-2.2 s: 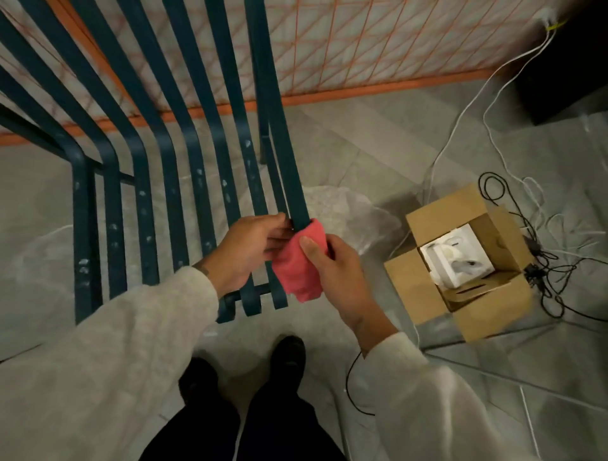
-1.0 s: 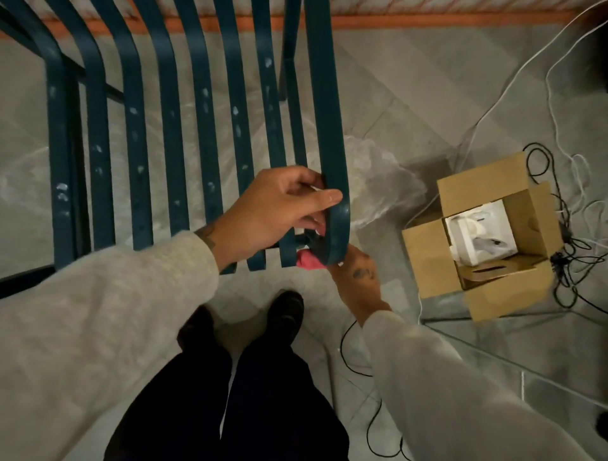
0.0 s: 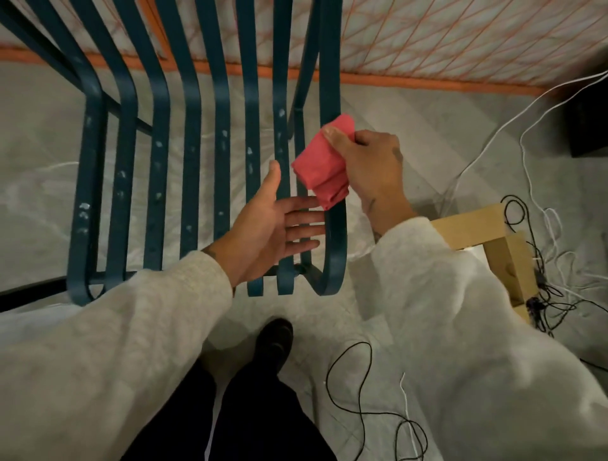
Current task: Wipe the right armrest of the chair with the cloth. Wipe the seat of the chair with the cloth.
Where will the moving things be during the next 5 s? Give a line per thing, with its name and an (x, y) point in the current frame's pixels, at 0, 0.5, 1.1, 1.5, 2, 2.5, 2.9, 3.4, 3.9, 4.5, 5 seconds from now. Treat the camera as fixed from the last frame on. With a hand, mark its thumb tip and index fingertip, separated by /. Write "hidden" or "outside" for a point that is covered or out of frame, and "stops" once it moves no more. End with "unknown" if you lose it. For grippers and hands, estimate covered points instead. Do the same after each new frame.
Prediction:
pink cloth: (324, 163) (330, 253) (313, 142) (213, 251) (237, 352) (179, 285) (56, 287) (82, 259) (80, 284) (116, 260) (140, 255)
left hand: (279, 162)/(324, 205) (324, 217)/(332, 226) (295, 172)/(299, 158) (220, 275)/(226, 259) (161, 350)/(162, 324) (85, 308)/(66, 287) (65, 320)/(73, 293) (41, 311)/(65, 308) (54, 311)/(59, 296) (63, 303)/(90, 294) (85, 305)/(101, 286)
right hand: (329, 125)/(334, 147) (331, 232)/(336, 237) (319, 132)/(333, 106) (213, 238)/(208, 239) (241, 343)/(242, 330) (171, 309)/(166, 286) (72, 302)/(49, 272) (102, 277)/(59, 253) (83, 277)/(63, 252) (124, 278)/(106, 253) (143, 265)/(135, 234)

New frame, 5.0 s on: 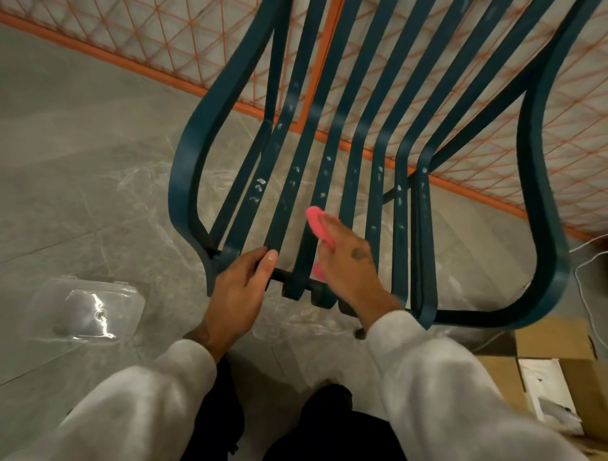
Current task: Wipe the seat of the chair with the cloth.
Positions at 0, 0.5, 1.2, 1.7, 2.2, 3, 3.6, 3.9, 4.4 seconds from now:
pink cloth: (318, 231) (321, 271) (348, 240) (390, 297) (375, 289) (436, 299) (406, 332) (426, 262) (394, 304)
left hand: (272, 255)/(275, 247) (306, 285)/(306, 263) (308, 288)/(299, 260) (342, 286)/(337, 263) (337, 282)/(339, 262) (346, 295)/(355, 273) (361, 292)/(370, 279) (359, 291)/(370, 267) (261, 241)/(252, 220)
right hand: (320, 241)/(322, 210) (330, 262)/(310, 259) (353, 261)/(346, 223) (411, 284)/(399, 271) (372, 318)/(371, 282) (450, 281)/(440, 270) (425, 316)/(409, 306) (417, 283)/(419, 259) (404, 288)/(394, 277)

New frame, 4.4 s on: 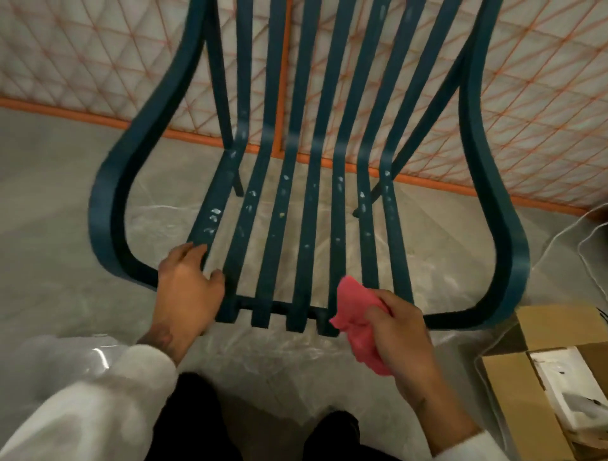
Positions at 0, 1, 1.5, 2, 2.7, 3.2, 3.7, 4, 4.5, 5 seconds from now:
pink cloth: (358, 321) (228, 181) (234, 156) (222, 196) (218, 223) (210, 197) (228, 168) (224, 181) (274, 162) (256, 217)
left hand: (217, 273)/(208, 253) (198, 233)/(200, 228) (191, 221)/(207, 233) (184, 201)/(210, 223) (174, 198)/(210, 221) (175, 200)/(212, 224) (170, 195)/(213, 224) (174, 197)/(210, 224) (215, 203)/(220, 199) (206, 203)/(230, 225)
right hand: (367, 302)/(353, 292) (247, 199)/(226, 176) (246, 173)/(225, 153) (245, 212)/(213, 202) (237, 240)/(205, 233) (216, 215)/(201, 206) (242, 177)/(219, 166) (238, 202)/(223, 174) (258, 137)/(262, 155) (267, 243)/(247, 222)

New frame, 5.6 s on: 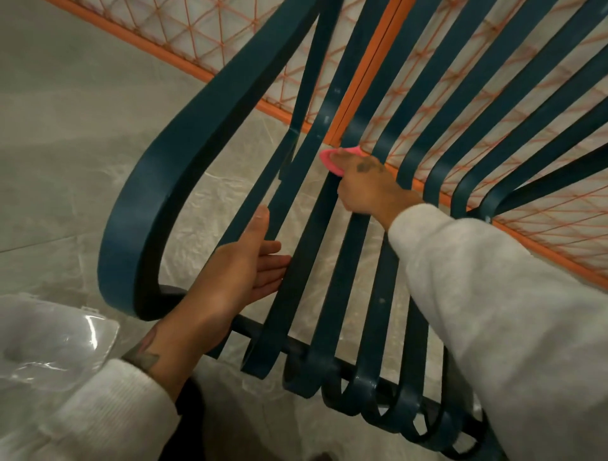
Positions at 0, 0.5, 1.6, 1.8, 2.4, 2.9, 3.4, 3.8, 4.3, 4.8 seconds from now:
pink cloth: (339, 160) (306, 265) (363, 202) (349, 272) (377, 165) (424, 251) (395, 207) (378, 341) (406, 171) (391, 319)
left hand: (263, 210)/(287, 244) (300, 230)/(310, 266) (337, 273)/(346, 264) (321, 265)/(320, 240) (326, 262)/(335, 259) (383, 283)/(382, 268) (398, 271)/(399, 276) (397, 260)/(369, 250) (388, 263)/(380, 265) (390, 267)/(389, 281)
right hand: (348, 185)/(338, 149) (312, 281)/(286, 259) (366, 233)/(359, 193) (354, 300)/(329, 261) (381, 190)/(376, 156) (446, 235)/(427, 222) (399, 224)/(386, 210) (366, 381)/(368, 340) (404, 196)/(402, 168) (394, 355)/(374, 310)

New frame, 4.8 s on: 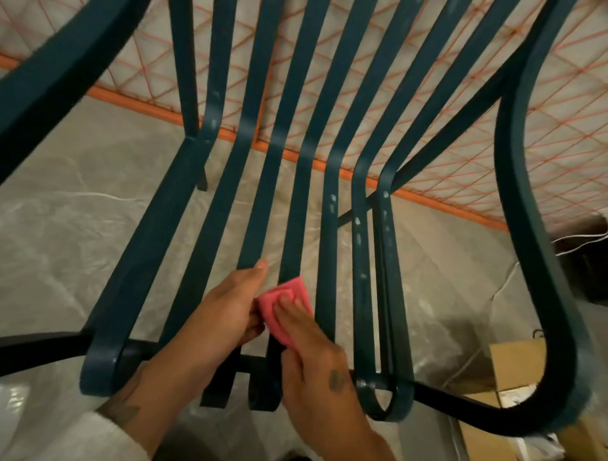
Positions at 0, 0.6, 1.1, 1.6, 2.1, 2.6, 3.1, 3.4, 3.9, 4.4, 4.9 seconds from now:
pink cloth: (284, 308) (327, 246) (331, 178) (326, 277) (329, 184) (392, 337) (351, 186) (356, 192) (356, 267) (360, 175) (408, 318)
left hand: (269, 259)/(275, 273) (303, 275)/(290, 250) (288, 268)/(280, 248) (284, 273)/(282, 258) (277, 282)/(282, 255) (315, 286)/(325, 256) (315, 287)/(320, 267) (315, 288)/(319, 270) (317, 290)/(329, 274) (313, 291)/(324, 276) (319, 290)/(328, 274)
right hand: (292, 342)/(266, 304) (320, 274)/(322, 245) (333, 198)/(334, 179) (325, 303)/(322, 261) (332, 205)/(332, 182) (374, 330)/(362, 316) (358, 201)/(358, 186) (359, 212)/(359, 192) (362, 287)/(368, 250) (355, 202)/(357, 176) (405, 310)/(394, 292)

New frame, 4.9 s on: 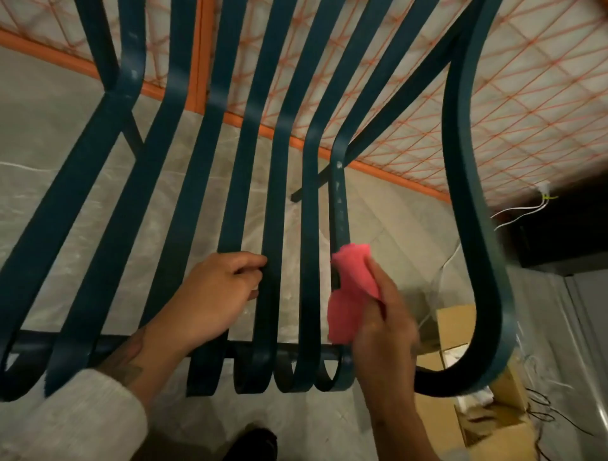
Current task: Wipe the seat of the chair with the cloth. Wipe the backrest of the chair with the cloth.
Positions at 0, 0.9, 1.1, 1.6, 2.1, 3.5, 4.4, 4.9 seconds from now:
pink cloth: (351, 292) (336, 154) (338, 207) (331, 152) (333, 197) hidden outside outside
left hand: (259, 266)/(271, 249) (226, 216)/(225, 198) (231, 221)/(233, 205) (228, 223)/(228, 207) (232, 225)/(233, 208) unknown
right hand: (348, 284)/(338, 265) (341, 174)/(347, 154) (344, 229)/(349, 197) (335, 153)/(346, 149) (339, 218)/(338, 195) unknown

